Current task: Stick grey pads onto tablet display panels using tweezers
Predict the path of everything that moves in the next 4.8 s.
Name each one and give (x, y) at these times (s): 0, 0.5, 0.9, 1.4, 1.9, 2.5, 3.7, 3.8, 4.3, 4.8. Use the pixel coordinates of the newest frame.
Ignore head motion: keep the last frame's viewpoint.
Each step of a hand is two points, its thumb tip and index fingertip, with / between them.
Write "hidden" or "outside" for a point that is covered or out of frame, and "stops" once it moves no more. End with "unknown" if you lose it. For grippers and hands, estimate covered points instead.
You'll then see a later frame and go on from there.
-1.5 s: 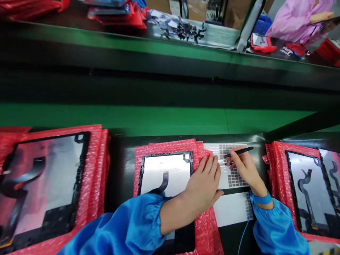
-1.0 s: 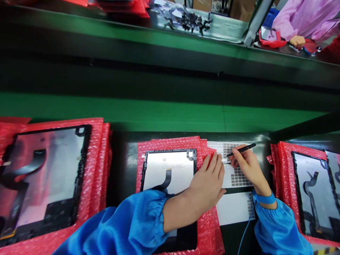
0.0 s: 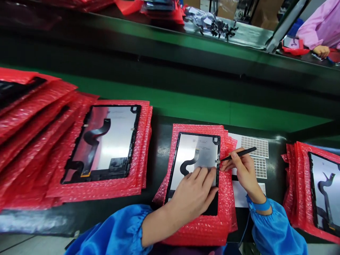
black tweezers: (239, 154) (236, 154) (236, 154) (236, 153) (271, 155) (279, 175) (282, 188) (282, 188) (287, 190) (225, 156)
left hand: (214, 185)/(215, 168) (214, 185)/(216, 169) (214, 186)/(216, 170) (214, 185)/(217, 164) (213, 184)/(217, 162) (215, 181)/(217, 162) (214, 183)/(216, 162) (215, 183)/(216, 162) (215, 183)/(216, 162) (204, 205)/(202, 168)
right hand: (231, 151)/(230, 156) (228, 153)/(227, 156) (228, 152)/(227, 156) (228, 152)/(227, 156) (264, 153)/(261, 154) (271, 171)/(268, 173) (273, 185)/(271, 187) (273, 185)/(271, 187) (281, 186)/(277, 191) (215, 154)/(217, 159)

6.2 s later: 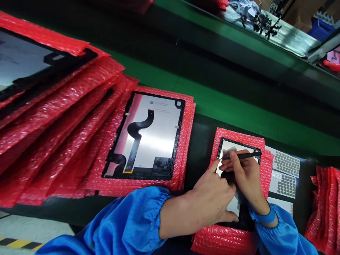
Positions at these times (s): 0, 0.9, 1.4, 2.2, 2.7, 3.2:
black tweezers: (242, 156) (297, 180) (298, 182) (296, 177) (289, 160) (288, 160)
tablet display panel on red bubble sleeve: (235, 183) (236, 190) (234, 182) (187, 170) stops
left hand: (238, 223)/(227, 187) (212, 171)/(210, 177) (216, 164)/(200, 140) (259, 205)/(263, 195) (261, 191)/(261, 174) (261, 191)/(262, 174)
right hand: (230, 151)/(228, 155) (294, 174)/(286, 172) (298, 178)/(288, 174) (295, 174)/(287, 173) (291, 156)/(281, 157) (288, 156)/(280, 158)

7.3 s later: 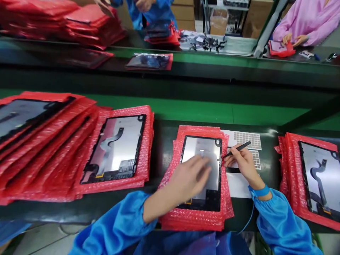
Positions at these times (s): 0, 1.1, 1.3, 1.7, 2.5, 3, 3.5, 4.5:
black tweezers: (237, 149) (235, 153) (235, 153) (235, 153) (282, 177) (275, 179) (274, 178) (199, 143)
left hand: (207, 165)/(210, 157) (218, 182)/(219, 168) (218, 182)/(219, 168) (218, 182)/(219, 164) (218, 181)/(219, 162) (218, 179)/(218, 162) (218, 182)/(218, 162) (205, 192)/(206, 170)
right hand: (232, 148)/(231, 153) (228, 151)/(228, 156) (228, 151)/(228, 156) (228, 151)/(228, 157) (271, 173)/(268, 176) (266, 176)/(264, 180) (265, 175)/(264, 180) (189, 140)/(194, 147)

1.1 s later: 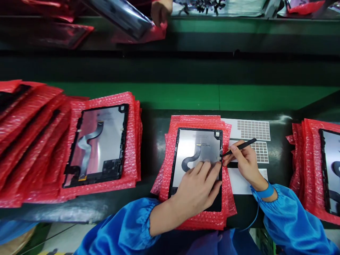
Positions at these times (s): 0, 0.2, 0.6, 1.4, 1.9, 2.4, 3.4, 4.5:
black tweezers: (240, 147) (240, 147) (239, 147) (296, 174) (286, 175) (285, 174) (194, 137) (195, 137)
left hand: (219, 180)/(220, 163) (219, 180)/(220, 163) (219, 180)/(220, 159) (219, 178)/(220, 157) (219, 177)/(218, 157) (219, 181)/(219, 157) (204, 189)/(206, 165) (201, 193)/(202, 166)
right hand: (231, 145)/(231, 151) (231, 146)/(231, 151) (231, 146)/(231, 151) (282, 169)/(278, 172) (275, 172)/(272, 175) (274, 171)/(272, 174) (181, 135)/(189, 142) (182, 138)/(187, 142)

